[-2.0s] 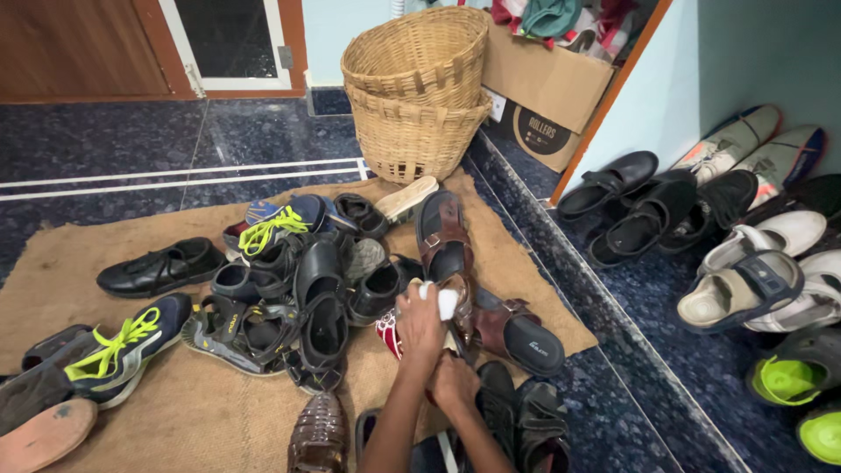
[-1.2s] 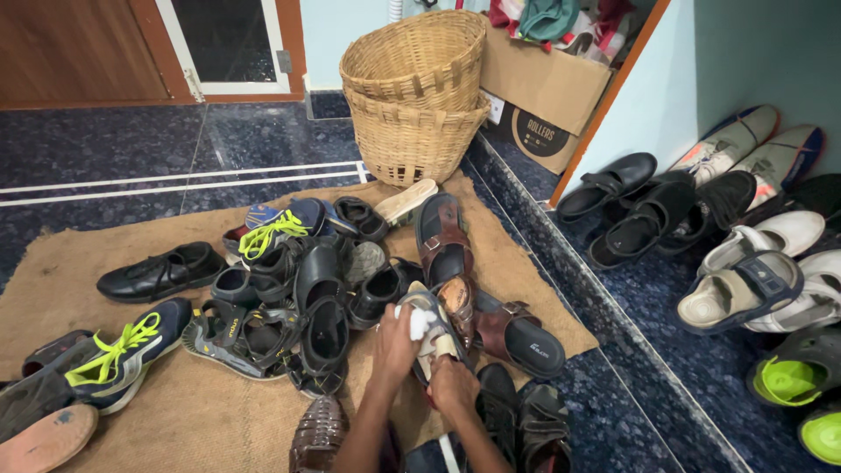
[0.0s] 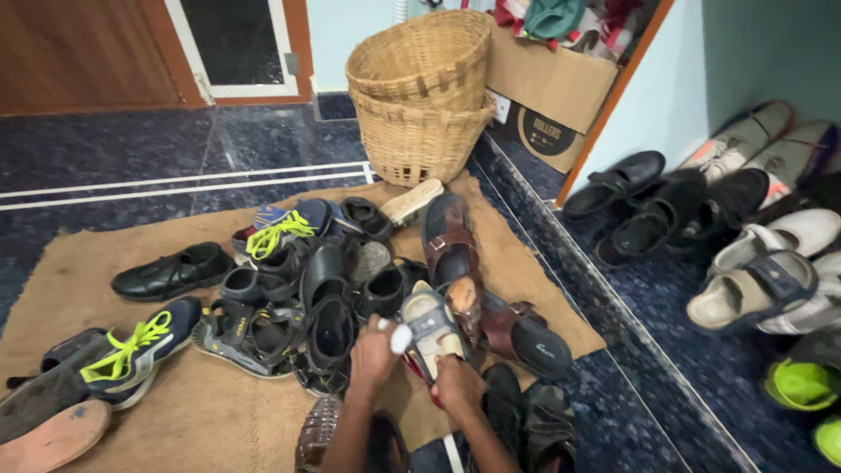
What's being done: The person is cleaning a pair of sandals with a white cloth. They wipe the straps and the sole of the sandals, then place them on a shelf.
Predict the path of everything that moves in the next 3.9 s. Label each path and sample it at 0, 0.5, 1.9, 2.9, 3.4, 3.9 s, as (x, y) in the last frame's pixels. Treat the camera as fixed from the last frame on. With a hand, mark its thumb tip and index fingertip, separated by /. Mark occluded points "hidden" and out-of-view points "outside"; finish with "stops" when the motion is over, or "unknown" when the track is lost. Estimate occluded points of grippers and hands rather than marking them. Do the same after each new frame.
white cloth: (398, 336) (461, 317) (456, 357) (489, 317) (507, 323) (527, 322)
blue and beige sandal: (431, 331) (430, 324) (448, 327) (429, 325) (438, 335) (453, 308)
left hand: (399, 344)/(398, 326) (454, 326)/(460, 303) (453, 365)/(457, 347) (483, 359)/(455, 292) (456, 328)/(418, 301) (456, 348)/(454, 299)
right hand: (438, 358)/(440, 377) (441, 386)/(447, 372) (470, 351)/(467, 339) (476, 330)/(487, 310) (513, 316)/(508, 305) (535, 310)/(530, 305)

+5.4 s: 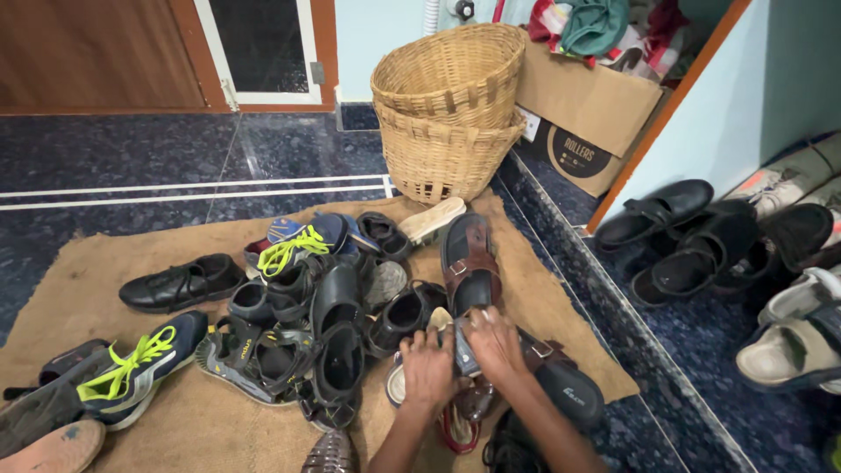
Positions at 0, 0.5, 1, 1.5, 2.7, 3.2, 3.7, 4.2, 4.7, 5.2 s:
white cloth: (481, 318) (491, 324) (497, 352) (488, 336) (497, 352) (471, 366) (493, 398) (494, 400) (528, 337) (550, 414)
blue and beige sandal: (457, 355) (459, 353) (456, 357) (455, 356) (458, 356) (442, 356) (442, 371) (447, 365) (466, 353) (522, 360)
left hand: (467, 382)/(449, 324) (468, 387)/(452, 325) (465, 390)/(452, 325) (464, 389)/(453, 326) (467, 391)/(448, 326) (425, 399)/(421, 341) (429, 415)/(426, 359) (424, 406)/(422, 354) (465, 409)/(428, 346) (521, 376)/(503, 358)
right hand: (475, 335)/(470, 327) (477, 346)/(477, 342) (496, 361)/(494, 359) (482, 352)/(479, 344) (495, 343)/(495, 333) (458, 356)/(469, 334) (481, 397)/(456, 331) (479, 391)/(476, 320) (531, 328)/(549, 302) (570, 407)/(579, 394)

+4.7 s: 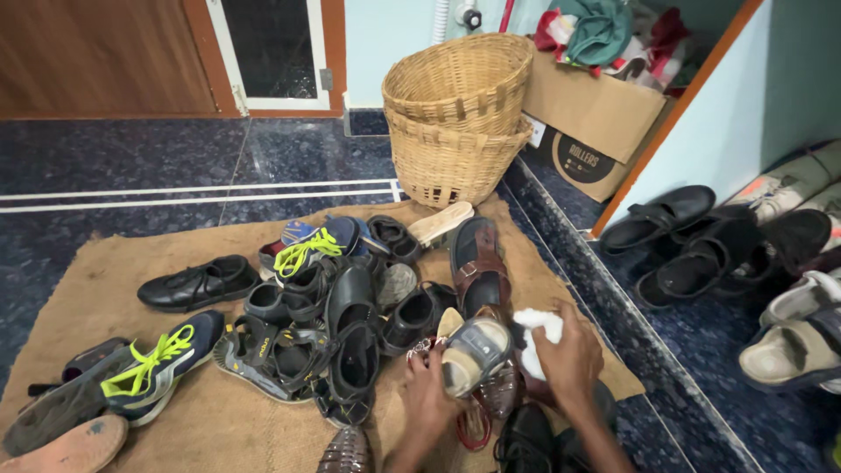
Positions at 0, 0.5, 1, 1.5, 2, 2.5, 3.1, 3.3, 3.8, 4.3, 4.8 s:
white cloth: (536, 339) (557, 415) (528, 376) (506, 349) (489, 329) (510, 340) (476, 375) (535, 354) (485, 357) (578, 413) outside
blue and beige sandal: (474, 353) (529, 363) (527, 346) (521, 303) (491, 292) (474, 292) (484, 306) (476, 317) (493, 317) (529, 357) (635, 389)
left hand: (473, 408)/(438, 346) (527, 377)/(509, 360) (490, 352)/(517, 347) (481, 311)/(510, 307) (456, 296)/(475, 280) (436, 291)/(474, 284) (452, 317)/(490, 314) (442, 315)/(477, 307) (458, 331)/(478, 324) (499, 352)/(528, 356) (620, 408)/(612, 388)
right hand: (539, 329)/(557, 305) (576, 408)/(585, 395) (536, 367)/(551, 351) (523, 371)/(521, 334) (497, 334)/(487, 310) (542, 375)/(509, 327) (495, 397)/(476, 360) (539, 368)/(538, 322) (488, 373)/(502, 336) (596, 428)/(584, 398) (632, 443)/(626, 461)

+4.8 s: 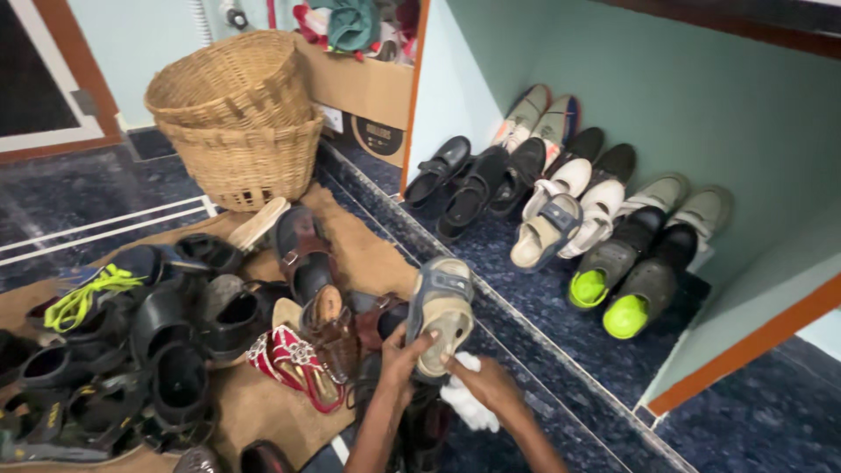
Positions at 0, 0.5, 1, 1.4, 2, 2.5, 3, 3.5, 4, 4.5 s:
white cloth: (469, 397) (502, 360) (530, 281) (539, 287) (535, 291) (535, 282) (515, 283) (495, 324) (417, 349) (403, 356)
blue and beige sandal: (440, 315) (452, 323) (469, 275) (494, 246) (519, 220) (516, 216) (528, 218) stops
blue and beige sandal: (545, 233) (545, 233) (548, 222) (576, 235) (549, 235) (550, 232) (565, 238) stops
left hand: (434, 335)/(430, 322) (426, 323)/(418, 325) (441, 282)/(431, 279) (470, 257)/(461, 248) (492, 228)/(490, 217) (492, 226)/(482, 221) (502, 283)/(491, 259) (476, 304)/(499, 314) (370, 320)/(406, 315) (337, 328)/(349, 319)
right hand: (446, 360)/(453, 377) (496, 332)/(494, 332) (533, 254)/(563, 263) (560, 269)/(577, 277) (545, 269)/(560, 276) (546, 263)/(563, 277) (514, 266)/(528, 265) (493, 304)/(510, 309) (400, 353)/(402, 330) (391, 354)/(409, 332)

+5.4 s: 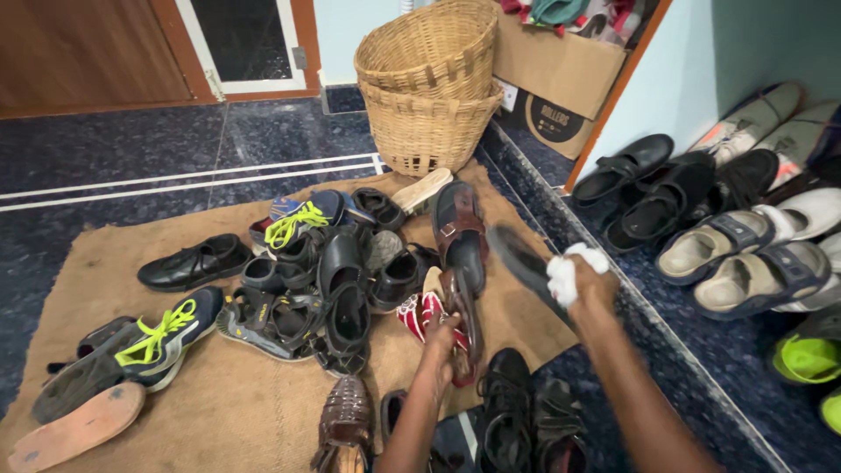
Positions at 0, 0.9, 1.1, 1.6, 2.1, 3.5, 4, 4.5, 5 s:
white cloth: (573, 273) (434, 333) (443, 297) (492, 337) (525, 192) (434, 315) (422, 324) (422, 330) (450, 317)
black sandal with brown strap: (535, 273) (417, 269) (439, 269) (437, 277) (500, 296) (434, 304) (428, 302) (421, 309) (421, 330)
brown woven leather shoe: (461, 326) (483, 294) stops
left hand: (454, 313)/(448, 308) (382, 287)/(426, 266) (406, 273)/(444, 263) (437, 272)/(427, 257) (506, 311)/(482, 253) (424, 289)/(432, 289) (413, 285)/(429, 291) (406, 300)/(430, 305) (405, 311)/(400, 312)
right hand: (562, 255)/(563, 257) (451, 364)/(440, 323) (456, 303)/(450, 275) (504, 352)/(501, 315) (530, 213)/(523, 182) (446, 315)/(443, 313) (434, 329)/(433, 322) (434, 341)/(426, 321) (457, 325)/(448, 306)

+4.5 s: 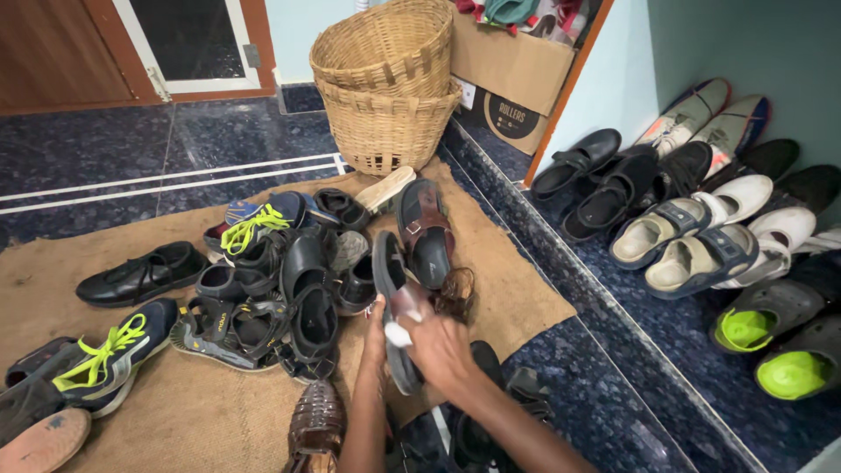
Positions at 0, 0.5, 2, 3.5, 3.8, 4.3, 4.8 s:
white cloth: (399, 331) (427, 316) (456, 269) (469, 249) (479, 246) (445, 255) (400, 274)
black sandal with brown strap: (397, 309) (399, 331) (401, 313) (428, 272) (446, 276) (433, 279) (443, 260)
left hand: (382, 301)/(406, 304) (381, 312)/(377, 313) (387, 302)/(375, 284) (407, 253)/(395, 225) (426, 262)/(418, 234) (419, 270)/(414, 240) (412, 265)/(406, 240)
right hand: (412, 341)/(403, 322) (434, 324)/(425, 305) (451, 275)/(456, 251) (467, 263)/(467, 234) (475, 251)/(477, 227) (456, 273)/(445, 249) (413, 278)/(400, 253)

